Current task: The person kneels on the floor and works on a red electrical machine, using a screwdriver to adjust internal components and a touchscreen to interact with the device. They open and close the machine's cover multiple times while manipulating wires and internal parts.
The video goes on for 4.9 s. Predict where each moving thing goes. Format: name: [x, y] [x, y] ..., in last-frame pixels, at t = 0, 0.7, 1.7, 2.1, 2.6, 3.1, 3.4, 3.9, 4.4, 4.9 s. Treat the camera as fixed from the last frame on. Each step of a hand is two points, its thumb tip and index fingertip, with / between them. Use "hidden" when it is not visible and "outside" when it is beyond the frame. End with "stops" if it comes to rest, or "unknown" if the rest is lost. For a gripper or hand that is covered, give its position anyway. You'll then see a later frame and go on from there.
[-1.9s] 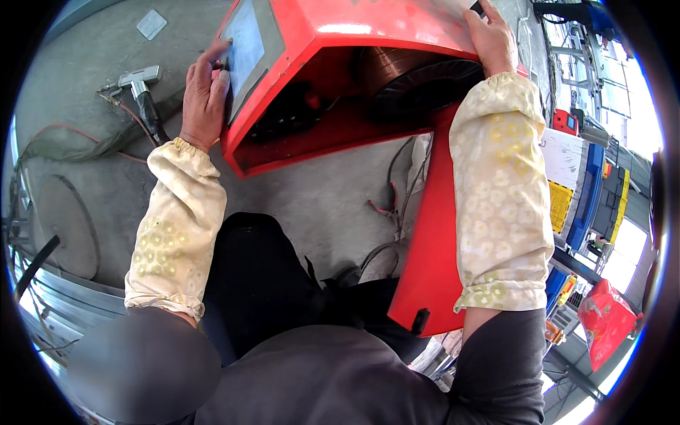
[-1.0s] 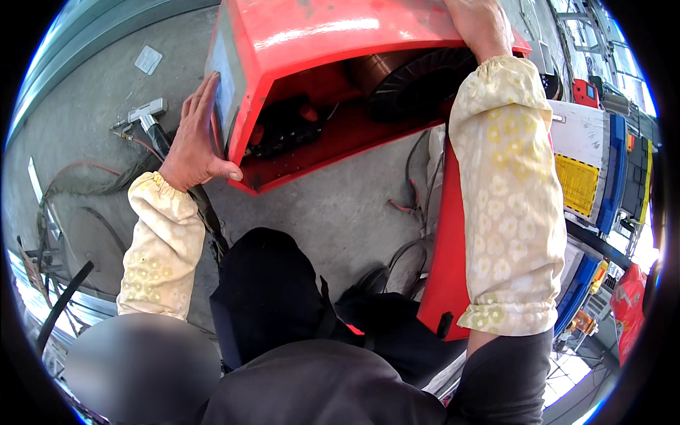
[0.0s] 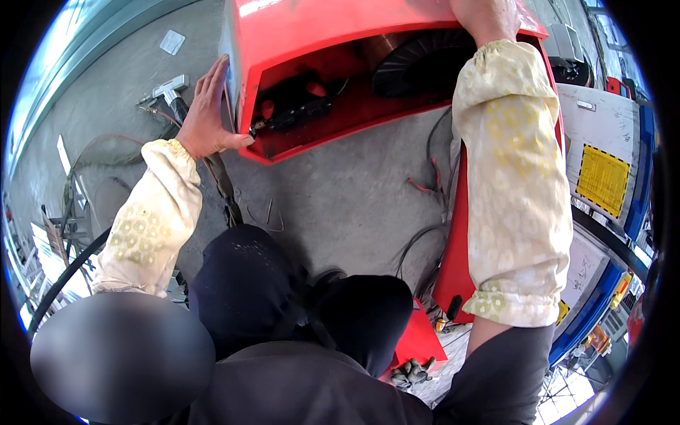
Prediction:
black spool of copper wire: [416, 62] [416, 62] [416, 62] [416, 62] [416, 62] [416, 62] [416, 62] [420, 40] [398, 46] [411, 57]
left hand: [253, 143]/[224, 58] [249, 116]/[226, 41] [245, 113]/[221, 41] [252, 104]/[208, 40] [330, 6]/outside [323, 10]/outside [321, 11]/outside [326, 18]/outside [337, 29]/outside [341, 40]/[312, 1]
right hand: outside outside outside outside outside [440, 54]/[436, 51] [430, 32]/[436, 41] outside/[423, 25] [416, 11]/[413, 15] [419, 23]/[415, 26]

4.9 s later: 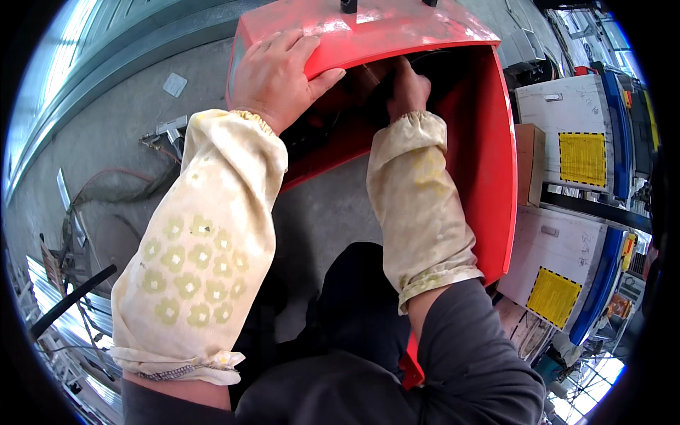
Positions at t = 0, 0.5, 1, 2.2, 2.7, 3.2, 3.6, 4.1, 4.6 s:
left hand: [337, 69]/[313, 39] [330, 77]/[314, 43] [323, 87]/[307, 51] [331, 87]/[315, 51] stops
right hand: [395, 53]/[392, 57] [391, 55]/[396, 67] [408, 89]/[407, 101] [392, 93]/[422, 83] [401, 104]/[413, 89] [408, 117]/[404, 107] [406, 94]/[409, 93] [405, 94]/[414, 94] [408, 91]/[426, 90]

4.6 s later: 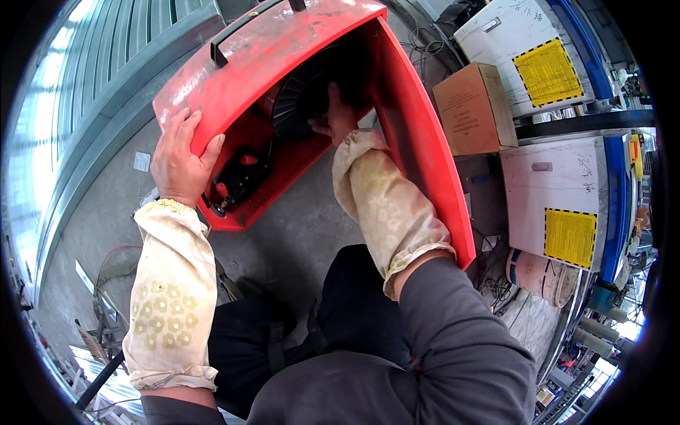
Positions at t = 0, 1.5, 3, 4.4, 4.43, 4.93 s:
red machine side door: [419, 140] [419, 140] [419, 140] [461, 100] [455, 103] [455, 103]
black spool of copper wire: [308, 96] [310, 95] [318, 96] [304, 95] [304, 95] [295, 102]
black round spool retaining cap: [325, 108] [335, 204] stops
right hand: [317, 93]/[338, 83] [368, 32]/[370, 39] [379, 41]/[368, 38] [416, 85]/[415, 68] [399, 90]/[402, 73] [295, 57]/[296, 67]

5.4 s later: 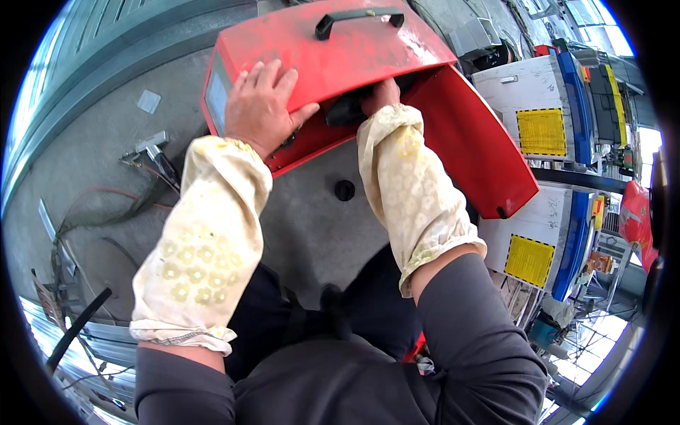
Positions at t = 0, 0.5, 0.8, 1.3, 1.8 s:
black spool of copper wire: [351, 106] [350, 138] [368, 131] [366, 142] [354, 163]
left hand: [306, 102]/[285, 69] [301, 143]/[291, 109] [297, 143]/[290, 110] [301, 147]/[291, 114] [295, 150]/[291, 117]
right hand: [372, 60]/[366, 57] [375, 93]/[370, 86] [383, 112]/[373, 104] [382, 149]/[376, 138] [368, 167]/[364, 158]

